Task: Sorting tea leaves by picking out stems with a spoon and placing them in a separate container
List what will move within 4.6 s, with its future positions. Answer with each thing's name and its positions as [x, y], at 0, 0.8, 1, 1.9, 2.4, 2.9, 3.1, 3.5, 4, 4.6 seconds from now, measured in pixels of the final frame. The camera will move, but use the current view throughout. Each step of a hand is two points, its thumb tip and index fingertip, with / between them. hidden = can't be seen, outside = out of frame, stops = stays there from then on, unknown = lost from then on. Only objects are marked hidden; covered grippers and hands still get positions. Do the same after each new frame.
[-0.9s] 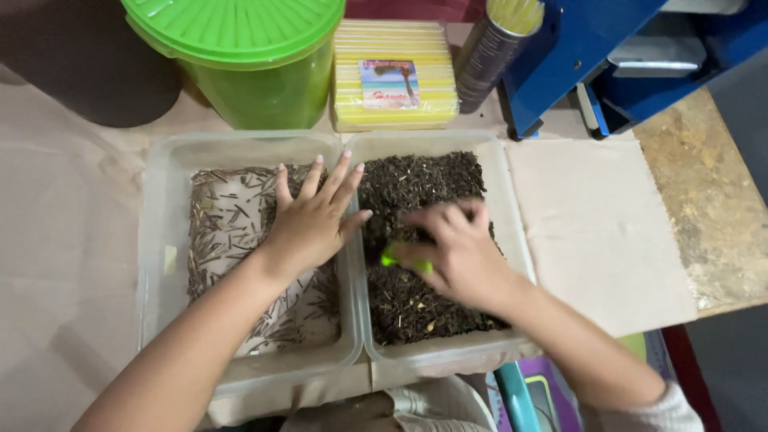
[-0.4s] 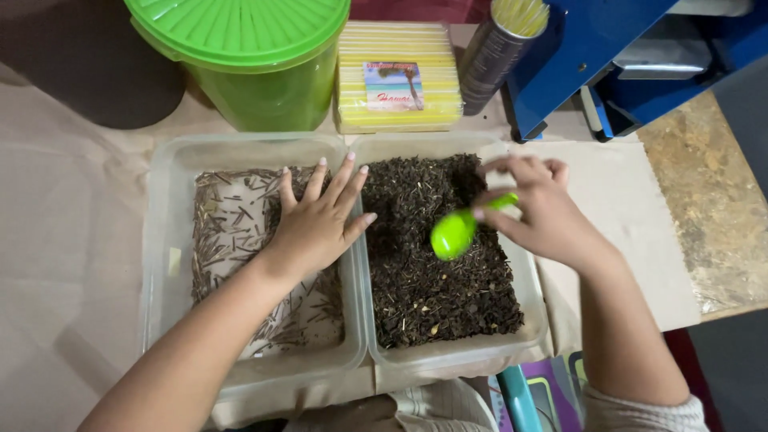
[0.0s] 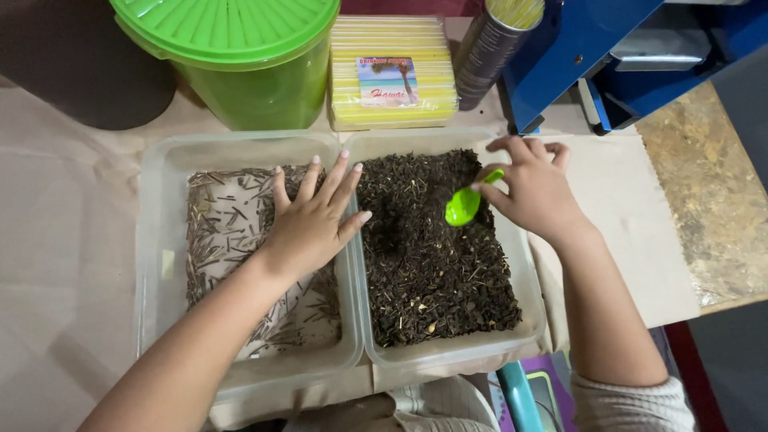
green plastic spoon: [470, 199] [448, 238] [424, 298] [434, 198] [413, 160] [450, 175] [446, 192] [441, 207] [441, 193] [420, 191]
left hand: [369, 212]/[357, 171] [369, 214]/[357, 172] [369, 213]/[358, 171] [366, 214]/[356, 169] [366, 214]/[358, 170] [368, 216]/[357, 170] [370, 215]/[358, 170] [369, 214]/[357, 171] [373, 218]/[376, 178] [384, 228]/[388, 216]
right hand: [478, 188]/[488, 184] [456, 231]/[465, 229] [428, 282]/[430, 279] [440, 198]/[446, 190] [427, 149]/[433, 149] [461, 171]/[467, 167] [453, 189]/[460, 185] [448, 189]/[464, 197] [454, 178]/[457, 179] [432, 172]/[429, 174]

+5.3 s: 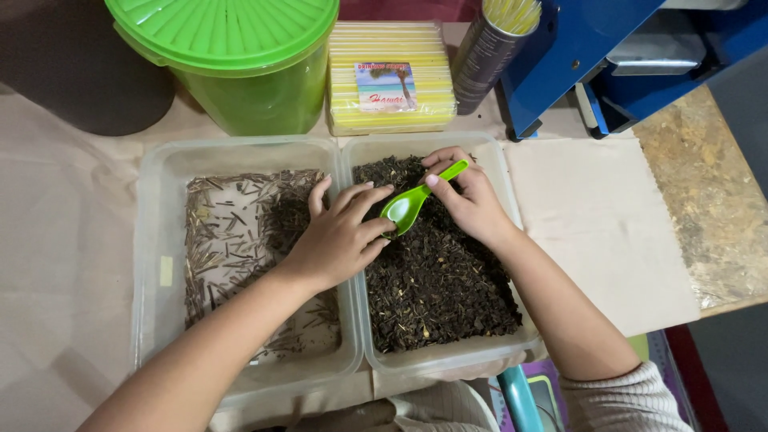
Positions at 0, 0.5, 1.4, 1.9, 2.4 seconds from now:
green plastic spoon: [418, 197] [414, 201] [417, 177] [424, 184] [447, 185]
left hand: [383, 237]/[387, 228] [390, 244]/[388, 241] [391, 244]/[387, 244] [392, 244]/[383, 244] [386, 247]/[395, 239]
right hand: [430, 178]/[424, 181] [424, 181]/[420, 186] [422, 183]/[425, 167] [432, 193]/[435, 183] [458, 196]/[466, 182]

